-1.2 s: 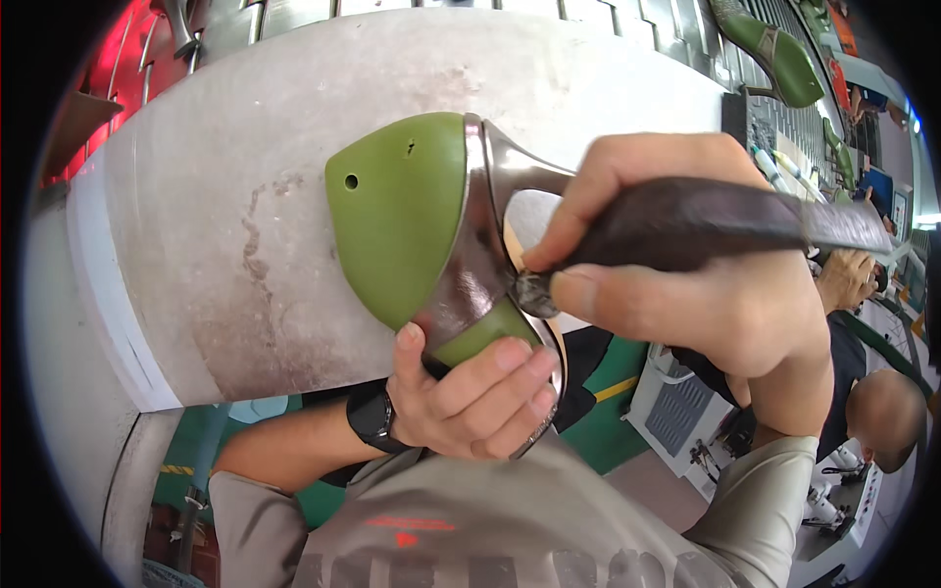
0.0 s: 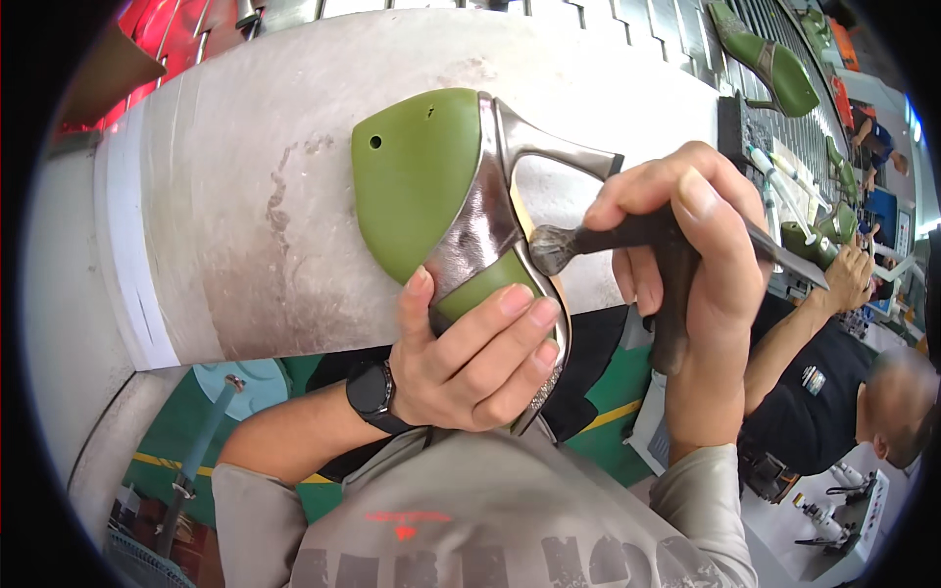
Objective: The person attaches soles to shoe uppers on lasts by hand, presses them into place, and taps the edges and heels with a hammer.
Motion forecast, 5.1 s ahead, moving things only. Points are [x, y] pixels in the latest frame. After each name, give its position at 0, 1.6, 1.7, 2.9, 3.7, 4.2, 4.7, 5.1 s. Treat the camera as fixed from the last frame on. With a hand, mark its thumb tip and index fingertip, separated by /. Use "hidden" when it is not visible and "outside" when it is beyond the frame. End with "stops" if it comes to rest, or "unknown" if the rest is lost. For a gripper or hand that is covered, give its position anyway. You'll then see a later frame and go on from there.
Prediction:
metallic high-heel shoe on green last: [470, 250] [469, 236] [475, 235] [488, 277] [488, 273] [389, 207] [537, 318] hidden
cobbler's hammer: [669, 238] [637, 188] [640, 181] [654, 191] stops
glue syringe: [779, 184] [779, 184] [779, 184] [597, 370] [605, 384] [787, 201] [776, 193] [776, 193]
left hand: [526, 338]/[537, 341] [522, 329]/[535, 314] [519, 334]/[533, 317] [535, 375]/[559, 371] [538, 380]/[558, 376] [376, 355]/[318, 272] [330, 383]/[289, 135] [432, 292]/[431, 214]
right hand: [692, 164]/[639, 204] [664, 216]/[666, 192] [671, 220]/[678, 195] [602, 484]/[590, 416] [624, 492]/[605, 429] [818, 189]/[780, 164] [695, 342]/[595, 261] unknown

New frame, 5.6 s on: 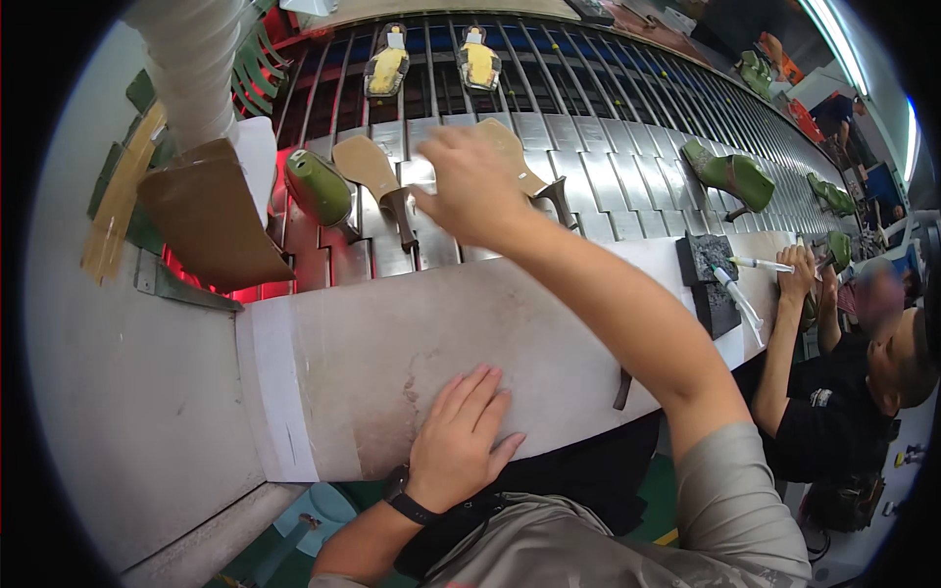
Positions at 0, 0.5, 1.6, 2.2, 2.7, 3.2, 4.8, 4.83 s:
metallic shoe upper on green last: [478, 62] [478, 62] [404, 408] [398, 393] [412, 419] [477, 406] [562, 491] [565, 494]
tan sole with metallic heel: [518, 165] [602, 245] [566, 281] [589, 299] [605, 322] [606, 415] [619, 442] [628, 445]
left hand: [517, 433]/[507, 388] [522, 111]/[483, 78] [419, 416]/[373, 386] [406, 426]/[355, 401] [345, 428]/[317, 397] [390, 327]/[450, 274] [547, 424]/[559, 337] [557, 428]/[560, 335]
right hand: [423, 190]/[431, 157] [612, 239]/[594, 236] [565, 296]/[555, 280] [603, 270]/[595, 295] [603, 298]/[604, 328] [669, 445]/[626, 431] [602, 461]/[583, 455] [615, 463]/[594, 457]

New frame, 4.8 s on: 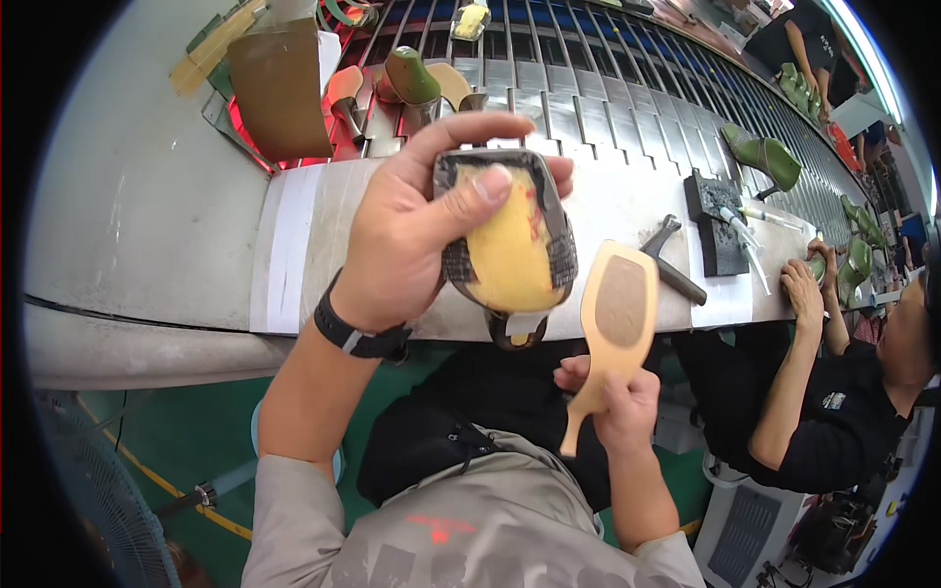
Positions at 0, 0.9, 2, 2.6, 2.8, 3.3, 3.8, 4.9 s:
metallic shoe upper on green last: [509, 243] [496, 297] [539, 267] [551, 268] [530, 269] [509, 318] [481, 313] [473, 287]
tan sole with metallic heel: [613, 335] [558, 354] [608, 293] [617, 292] [585, 319] [508, 388] [452, 367] [443, 325]
left hand: [504, 163]/[520, 116] [561, 383]/[586, 228] [558, 159]/[611, 135] [597, 228]/[615, 141] [557, 245]/[587, 173] [480, 321]/[467, 292] [457, 276]/[424, 241] [396, 203]/[386, 198]
right hand: [600, 368]/[577, 362] [566, 377]/[548, 402] [636, 264]/[588, 265] [643, 265]/[595, 264] [635, 300]/[584, 313] [525, 402]/[528, 403] [481, 397]/[496, 391] [495, 322]/[522, 298]

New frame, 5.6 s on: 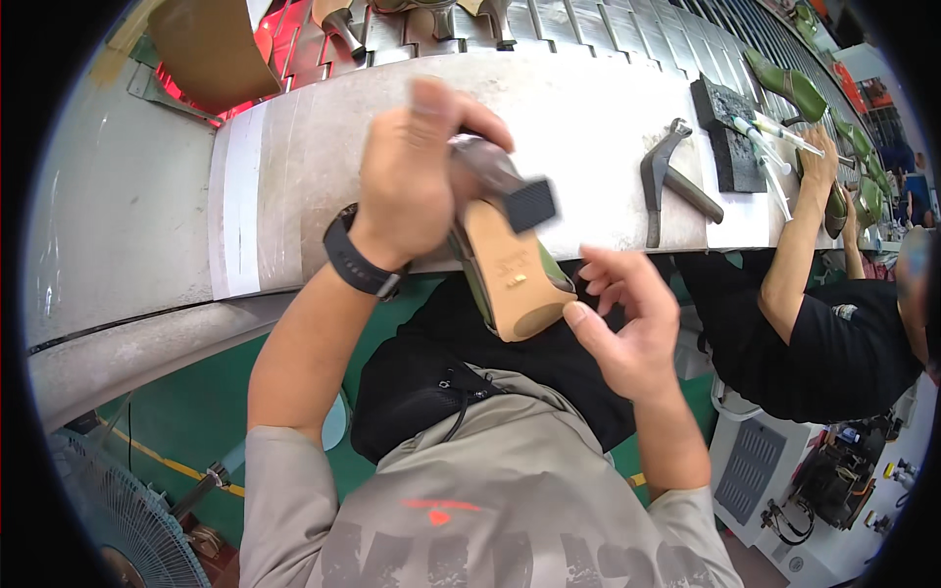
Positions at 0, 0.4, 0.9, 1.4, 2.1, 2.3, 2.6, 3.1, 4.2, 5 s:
metallic shoe upper on green last: [485, 220] [478, 224] [463, 235] [487, 200] [497, 198] [504, 197] [503, 197] [513, 198] [515, 170] [516, 177]
tan sole with metallic heel: [512, 265] [517, 277] [494, 266] [522, 195] [539, 197] [544, 193] [545, 192] [553, 197] [521, 218] [530, 219]
left hand: [420, 74]/[496, 139] [385, 101]/[515, 150] [382, 122]/[516, 155] outside/[528, 83] [494, 22]/[548, 75] [503, 18]/[550, 76] [505, 19]/[550, 76] [519, 23]/[551, 77] [483, 247]/[475, 171] [496, 224]/[490, 137]
right hand: [568, 306]/[591, 242] [559, 288]/[556, 244] [521, 247]/[522, 202] [518, 124]/[534, 95] [512, 139]/[540, 168] [509, 134]/[529, 154] [512, 144]/[566, 170] [515, 159]/[570, 171] [516, 221]/[517, 140] [536, 224]/[541, 180]

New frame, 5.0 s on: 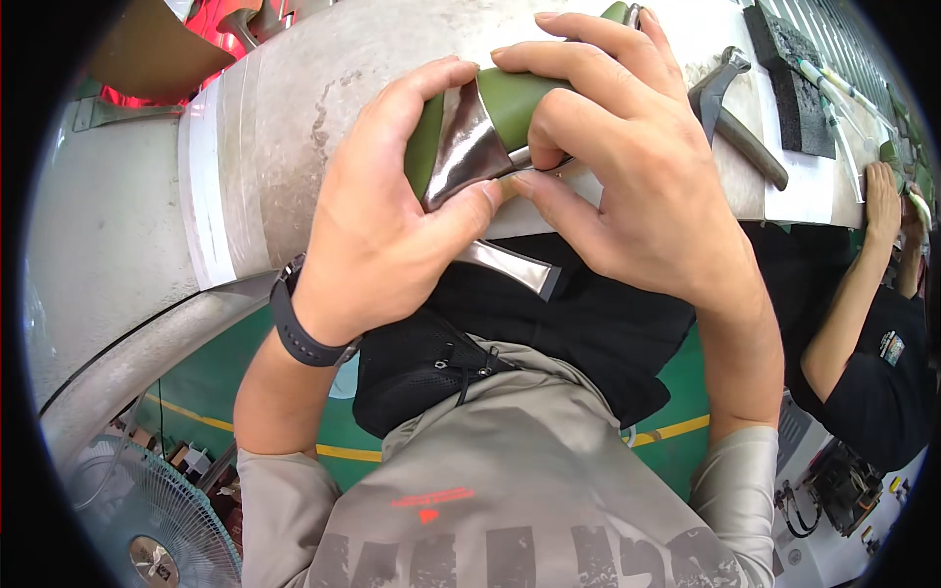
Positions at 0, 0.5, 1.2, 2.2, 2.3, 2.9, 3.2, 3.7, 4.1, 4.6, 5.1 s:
cobbler's hammer: [715, 109] [715, 109] [718, 135] [782, 82] [778, 71] [740, 170] [678, 247] [651, 267] [577, 293] [770, 190] [753, 75]
metallic shoe upper on green last: [500, 121] [517, 107] [556, 107] [568, 101] [570, 103] [560, 106] [555, 108] [531, 100] [549, 106] [543, 94] [562, 14]
tan sole with metallic heel: [522, 179] [540, 168] [605, 131] [613, 143] [614, 142] [599, 141] [591, 145] [557, 156] [563, 161] [566, 160] [627, 36]
left hand: [478, 186]/[462, 68] [514, 160]/[484, 51] [566, 158]/[612, 8] [559, 182]/[623, 18] [557, 184]/[623, 21] [553, 179]/[615, 13] [554, 179]/[614, 11] [536, 108]/[549, 40] [552, 110]/[554, 57] [596, 103]/[571, 39] [631, 86]/outside
right hand: [533, 185]/[532, 124] [583, 136]/[575, 53] [719, 143]/[711, 87] [727, 71]/[705, 57] [724, 62]/[704, 50] [670, 166]/[688, 102] [601, 220]/[649, 162] [582, 226]/[618, 168] [522, 274]/[544, 200] [694, 155]/[691, 110] [707, 37]/[689, 35]

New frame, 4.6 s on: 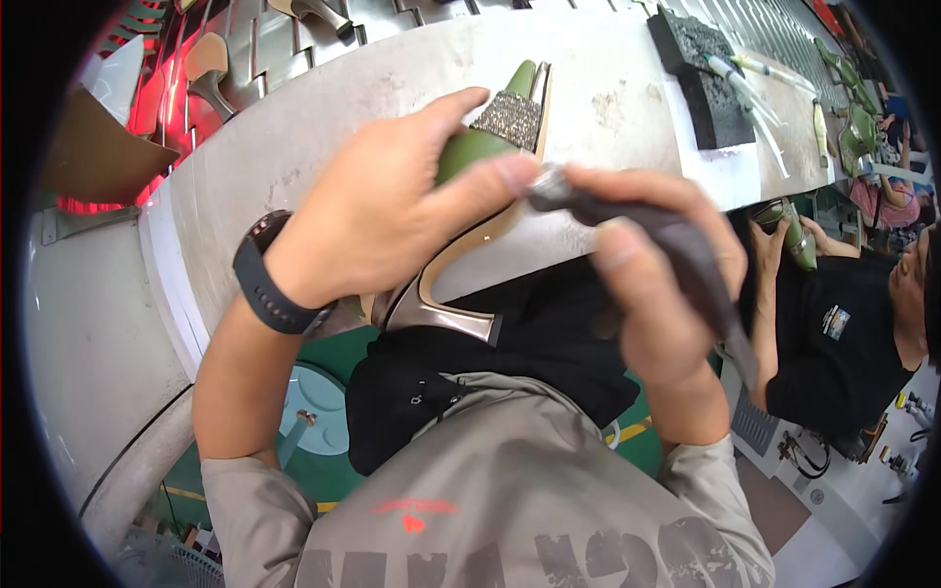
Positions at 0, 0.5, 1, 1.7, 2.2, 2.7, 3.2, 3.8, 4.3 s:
cobbler's hammer: [665, 250] [650, 100] [787, 500] [687, 408] [593, 450] [620, 326] [643, 312] [631, 404] [592, 431]
metallic shoe upper on green last: [463, 169] [464, 116] [512, 224] [442, 317] [423, 251] [424, 240] [420, 237] [434, 229] [427, 236]
tan sole with metallic heel: [493, 228] [527, 121] [628, 239] [536, 349] [487, 239] [482, 234] [481, 220] [488, 199] [482, 209]
left hand: [511, 172]/[482, 105] [536, 167]/[470, 8] [647, 241]/[684, 86] [576, 372]/[539, 334] [511, 298]/[459, 266] [475, 295]/[477, 282] [490, 290]/[496, 278] [514, 273]/[515, 266] [498, 281]/[492, 275]
right hand: [597, 223]/[593, 177] [613, 69]/[596, 68] [725, 575]/[807, 418] [637, 416]/[638, 356] [540, 440]/[563, 409] [600, 345]/[585, 299] [593, 355]/[581, 281] [573, 396]/[574, 356] [541, 421]/[543, 390]

